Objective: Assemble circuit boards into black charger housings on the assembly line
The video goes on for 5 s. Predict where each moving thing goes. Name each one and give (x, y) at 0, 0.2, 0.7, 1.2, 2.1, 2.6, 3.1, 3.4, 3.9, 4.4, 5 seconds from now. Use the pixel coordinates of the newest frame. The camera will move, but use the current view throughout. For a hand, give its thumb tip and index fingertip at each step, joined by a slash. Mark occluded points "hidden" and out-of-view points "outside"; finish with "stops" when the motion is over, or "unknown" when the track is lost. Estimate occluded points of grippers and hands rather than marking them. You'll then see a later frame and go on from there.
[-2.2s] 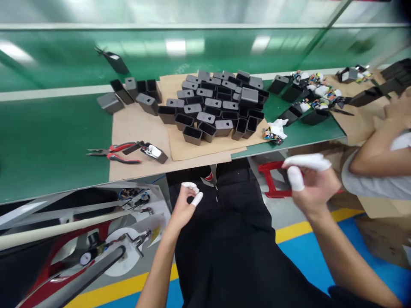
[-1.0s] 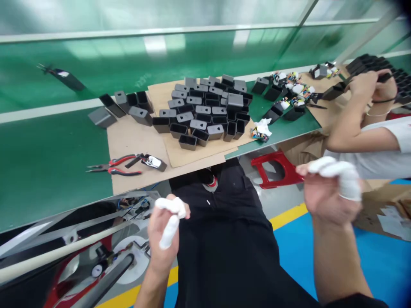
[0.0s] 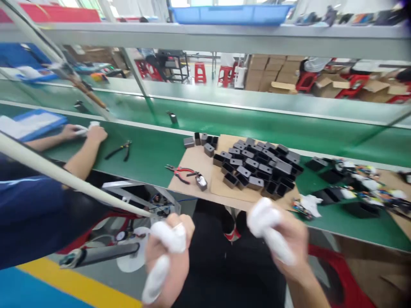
black charger housing with circuit board: (201, 181) (201, 181) (203, 195) (199, 197) (211, 204) (213, 199) (209, 195) (211, 197) (223, 209) (227, 220) (223, 208)
left hand: (166, 253)/(174, 251) (191, 214)/(190, 216) (208, 195)/(201, 181) (203, 196)/(196, 182) (217, 211)/(207, 188) (221, 207)/(208, 184) (199, 181)/(216, 180) (203, 186)/(223, 184) (224, 211)/(217, 197) (227, 224)/(210, 203) (223, 205)/(217, 197)
right hand: (255, 219)/(252, 219) (200, 187)/(205, 175) (203, 190)/(202, 178) (203, 193)/(203, 179) (211, 204)/(213, 187) (213, 206)/(217, 181) (219, 198)/(217, 178) (216, 187)/(214, 178) (217, 179)/(215, 178) (220, 174)/(218, 183) (219, 169)/(218, 186)

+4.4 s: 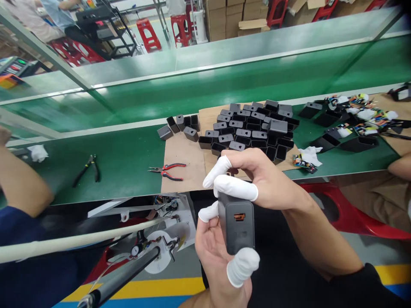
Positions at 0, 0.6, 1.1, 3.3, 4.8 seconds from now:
black charger housing with circuit board: (236, 221) (227, 203) (229, 204) (256, 257) (249, 225)
left hand: (242, 249)/(210, 211) (228, 220)/(216, 201) (244, 222)/(212, 200) (241, 257)/(233, 237) (260, 248)/(232, 215)
right hand: (209, 186)/(211, 194) (206, 173)/(213, 189) (220, 172)/(215, 178) (258, 286)/(253, 225) (258, 245)/(247, 205)

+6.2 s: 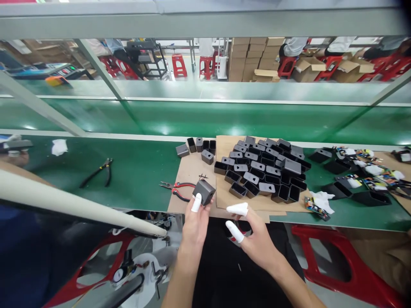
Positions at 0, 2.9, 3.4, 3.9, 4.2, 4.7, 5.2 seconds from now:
black charger housing with circuit board: (204, 192) (295, 299) (241, 229) (217, 196) (200, 188) (202, 192) (198, 173)

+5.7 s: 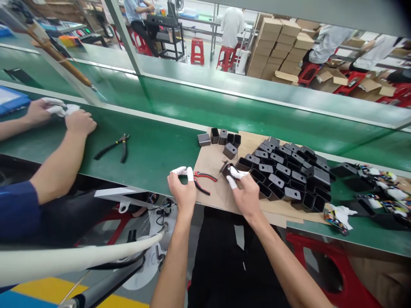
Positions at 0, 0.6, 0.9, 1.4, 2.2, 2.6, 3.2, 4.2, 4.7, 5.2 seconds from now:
black charger housing with circuit board: (230, 171) (238, 176) (247, 188) (235, 184) (226, 179) (236, 181) (242, 183) (241, 185) (241, 189) (246, 195)
right hand: (233, 177)/(231, 172) (243, 180)/(243, 174) (256, 190)/(244, 185) (240, 190)/(242, 182) (227, 186)/(224, 183) (241, 181)/(242, 173) (248, 184)/(242, 181) (246, 182)/(240, 179) (249, 188)/(241, 182) (253, 203)/(250, 188)

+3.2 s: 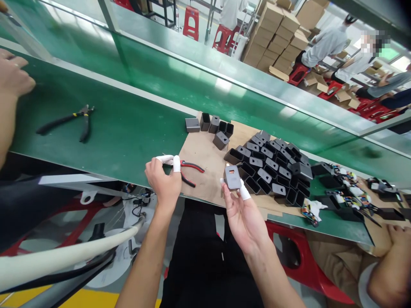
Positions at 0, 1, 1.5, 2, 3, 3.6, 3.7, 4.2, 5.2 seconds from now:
black charger housing with circuit board: (232, 177) (232, 180) (235, 185) (242, 194) (219, 186) (213, 177) (213, 177) (211, 174) (217, 167)
left hand: (175, 158)/(173, 161) (176, 158)/(174, 161) (177, 157)/(175, 160) (177, 157)/(175, 160) (176, 158)/(174, 161) (192, 171)/(194, 166) (188, 169)/(191, 166) (189, 166)/(191, 162) (189, 165)/(191, 162)
right hand: (238, 179)/(232, 175) (239, 177)/(232, 173) (245, 185)/(234, 178) (252, 204)/(245, 185) (224, 190)/(225, 184) (214, 185)/(210, 178) (213, 185)/(210, 177) (211, 178)/(209, 172) (220, 176)/(220, 167)

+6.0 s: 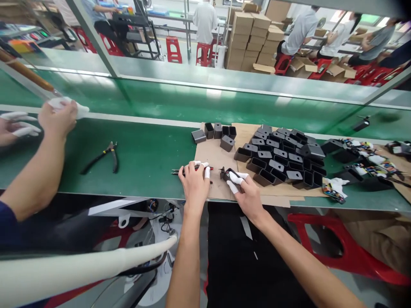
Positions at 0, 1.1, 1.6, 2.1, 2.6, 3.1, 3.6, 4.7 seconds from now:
black charger housing with circuit board: (231, 176) (274, 176) (232, 169) (231, 176) (233, 175) (238, 175) (295, 171) (343, 169)
right hand: (230, 184)/(229, 180) (282, 178)/(275, 169) (234, 180)/(231, 174) (230, 184)/(228, 177) (231, 184)/(230, 180) (244, 177)/(244, 175) (298, 171)/(288, 167) (365, 168)/(338, 160)

